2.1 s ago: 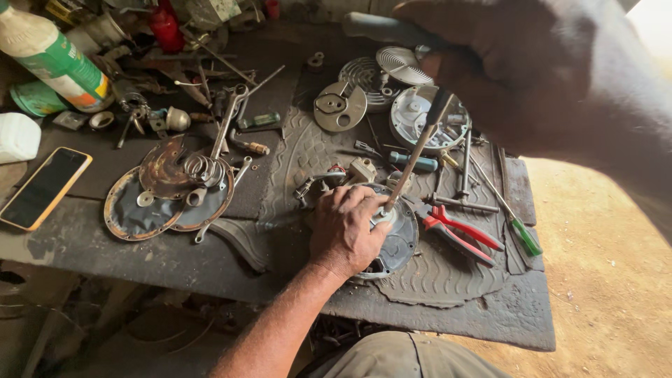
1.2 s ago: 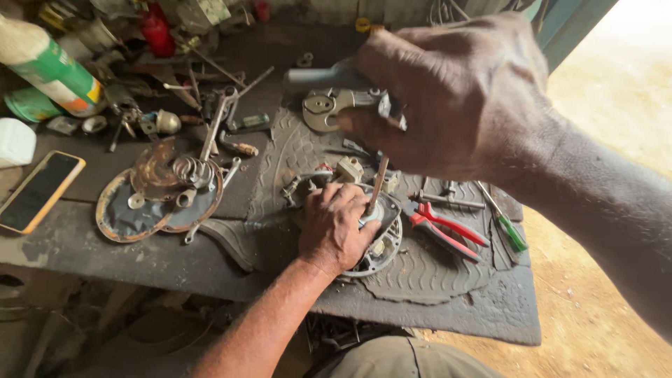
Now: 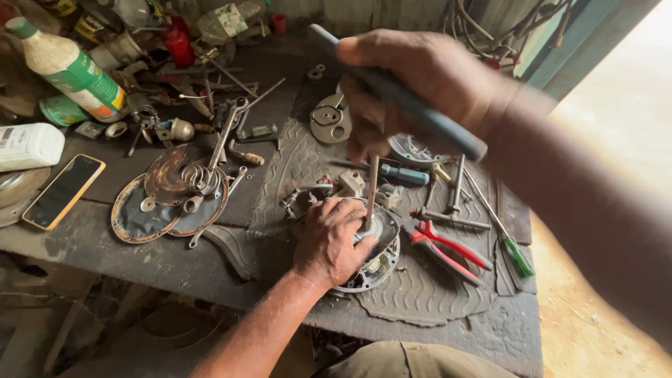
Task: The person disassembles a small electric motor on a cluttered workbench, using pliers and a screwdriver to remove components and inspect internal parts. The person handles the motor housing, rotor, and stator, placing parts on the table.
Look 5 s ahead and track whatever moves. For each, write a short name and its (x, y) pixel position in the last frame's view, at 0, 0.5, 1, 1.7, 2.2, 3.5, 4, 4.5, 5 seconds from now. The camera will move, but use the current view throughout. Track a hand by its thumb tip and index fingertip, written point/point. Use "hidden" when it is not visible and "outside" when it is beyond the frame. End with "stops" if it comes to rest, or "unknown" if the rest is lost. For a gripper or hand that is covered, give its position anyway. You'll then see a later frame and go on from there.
T-handle socket wrench with blue grip: (386, 105) (386, 177) (390, 114) (390, 117) (400, 131) (437, 179) (434, 184) stops
round metal motor housing with side fittings: (370, 250) (375, 248) (371, 247) (364, 249) (366, 246) (358, 250) (359, 254) (362, 258) (358, 263)
left hand: (375, 239)/(369, 222) (378, 238)/(371, 219) (374, 235)/(371, 211) (387, 206)/(374, 191) (369, 215)/(380, 202) (360, 217)/(350, 193) (363, 210)/(352, 203) (377, 240)/(373, 219) (373, 228)/(364, 224)
right hand: (343, 67)/(352, 104) (355, 113)/(342, 76) (404, 18)/(387, 110) (357, 188)/(366, 165) (373, 166)/(364, 139) (436, 192)/(438, 177) (395, 236)/(405, 232) (393, 232)/(402, 230) (423, 250)/(429, 239)

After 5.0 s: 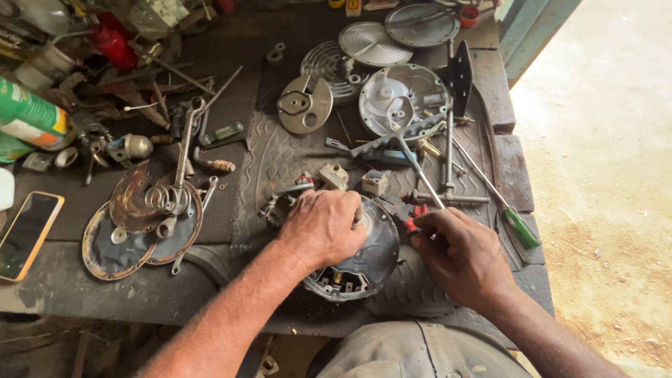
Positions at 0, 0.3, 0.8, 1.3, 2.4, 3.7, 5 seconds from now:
left hand: (359, 220)/(349, 217) (353, 213)/(344, 211) (319, 201)/(322, 197) (341, 211)/(340, 211) (268, 170)/(267, 167) (268, 104)/(269, 96) (343, 114)/(343, 103)
right hand: (416, 238)/(421, 225) (432, 248)/(433, 232) (404, 274)/(397, 256) (427, 260)/(430, 251) (461, 240)/(467, 233) (505, 207)/(511, 204) (499, 205)/(507, 202)

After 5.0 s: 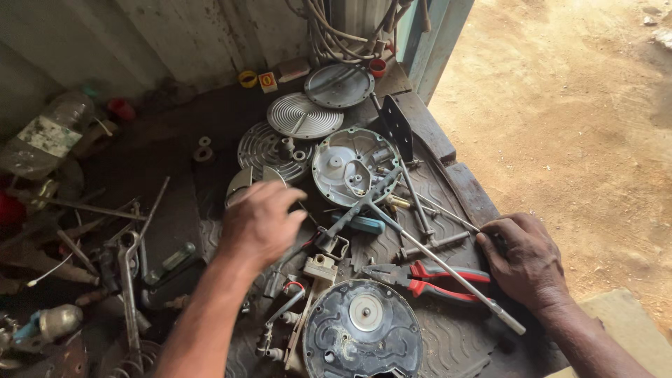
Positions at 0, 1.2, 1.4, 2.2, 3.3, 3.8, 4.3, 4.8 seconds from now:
round metal motor housing with side fittings: (359, 331) (359, 331) (359, 331) (359, 331) (362, 336) (371, 336) (368, 342) (369, 336)
round silver housing cover with brass fitting: (356, 166) (373, 148) (375, 124) (351, 139) stops
thin screwdriver with yellow band: (400, 202) (400, 202) (400, 202) hidden (420, 332) (407, 332) (399, 333) (398, 335)
left hand: (303, 208)/(298, 195) (383, 179)/(368, 171) (384, 148)/(363, 136) (400, 225)/(399, 224) (378, 351)/(361, 316) (381, 352)/(367, 307) (384, 352)/(364, 304) (384, 344)/(368, 307)
right hand: (481, 238)/(487, 232) (485, 239)/(491, 235) (485, 239)/(491, 235) (487, 238)/(493, 234) (455, 370)/(437, 340) (431, 354)/(421, 335) (428, 361)/(414, 338) (429, 369)/(411, 349)

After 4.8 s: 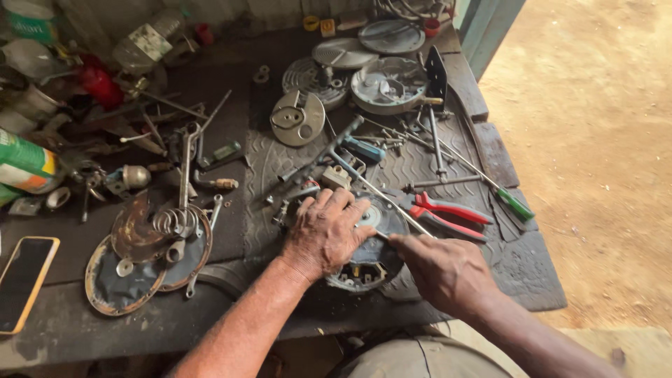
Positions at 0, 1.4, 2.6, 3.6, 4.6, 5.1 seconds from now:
round metal motor housing with side fittings: (362, 242) (359, 250) (366, 245) (366, 245) (348, 234) (350, 235)
dark round diaphragm gasket: (371, 242) (371, 242) (371, 242) (371, 242) (412, 143) (388, 145)
small silver disc washer: (369, 217) (363, 221) (418, 148) (418, 148) hidden hidden
thin screwdriver with yellow band: (385, 236) hidden (482, 221) (424, 236) (401, 262) (401, 262)
left hand: (371, 233)/(365, 203) (365, 240)/(358, 212) (385, 174)/(386, 161) (345, 211)/(336, 205) (327, 167)/(330, 156) (338, 204)/(335, 196)
right hand: (402, 257)/(392, 241) (380, 233)/(382, 226) (484, 245)/(485, 230) (407, 228)/(418, 214) (451, 139)/(448, 142) (465, 211)/(474, 202)

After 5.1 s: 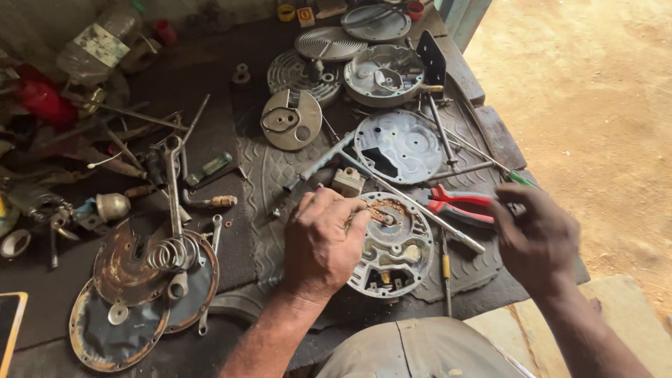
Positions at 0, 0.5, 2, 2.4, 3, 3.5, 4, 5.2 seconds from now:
T-handle socket wrench with blue grip: (380, 183) (380, 183) (340, 171) (359, 177) stops
round metal motor housing with side fittings: (383, 245) (397, 249) (373, 254) (446, 292) outside outside outside outside
thin screwdriver with yellow band: (445, 267) (465, 279) hidden (435, 181) stops
red and grey pliers: (452, 204) (452, 204) (427, 146) stops
left hand: (367, 212)/(362, 204) (403, 217)/(391, 224) (300, 235)/(299, 245) (379, 249)/(369, 267) (612, 177)/(590, 173) (531, 202)/(531, 178) (509, 207)/(512, 181) (649, 283)/(621, 248)
right hand: (492, 201)/(499, 190) (455, 300)/(450, 280) (432, 195)/(419, 183) (514, 194)/(515, 183) outside outside outside outside

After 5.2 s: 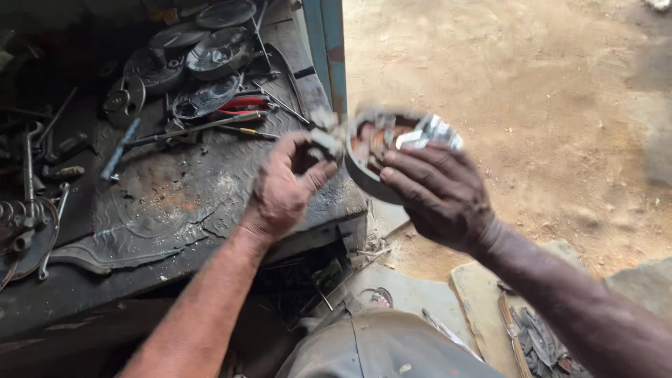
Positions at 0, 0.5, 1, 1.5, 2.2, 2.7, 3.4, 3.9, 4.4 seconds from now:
round metal motor housing with side fittings: (394, 150) (411, 162) (433, 171) (336, 207) (201, 205) (169, 196) (179, 194) (173, 197) (184, 187)
left hand: (334, 170)/(324, 148) (340, 184)/(329, 164) (350, 115)/(338, 118) (279, 185)/(299, 192) (172, 159)/(194, 160) (170, 196)/(172, 184) (193, 201)/(191, 195) (180, 208)/(184, 193) (200, 188)/(198, 187)
right hand: (405, 193)/(390, 175) (411, 205)/(397, 188) (464, 172)/(465, 141) (382, 194)/(364, 187) (233, 234)/(242, 227) (289, 182)/(295, 175) (273, 181)/(275, 172) (287, 169)/(288, 160) (286, 171)/(289, 162)

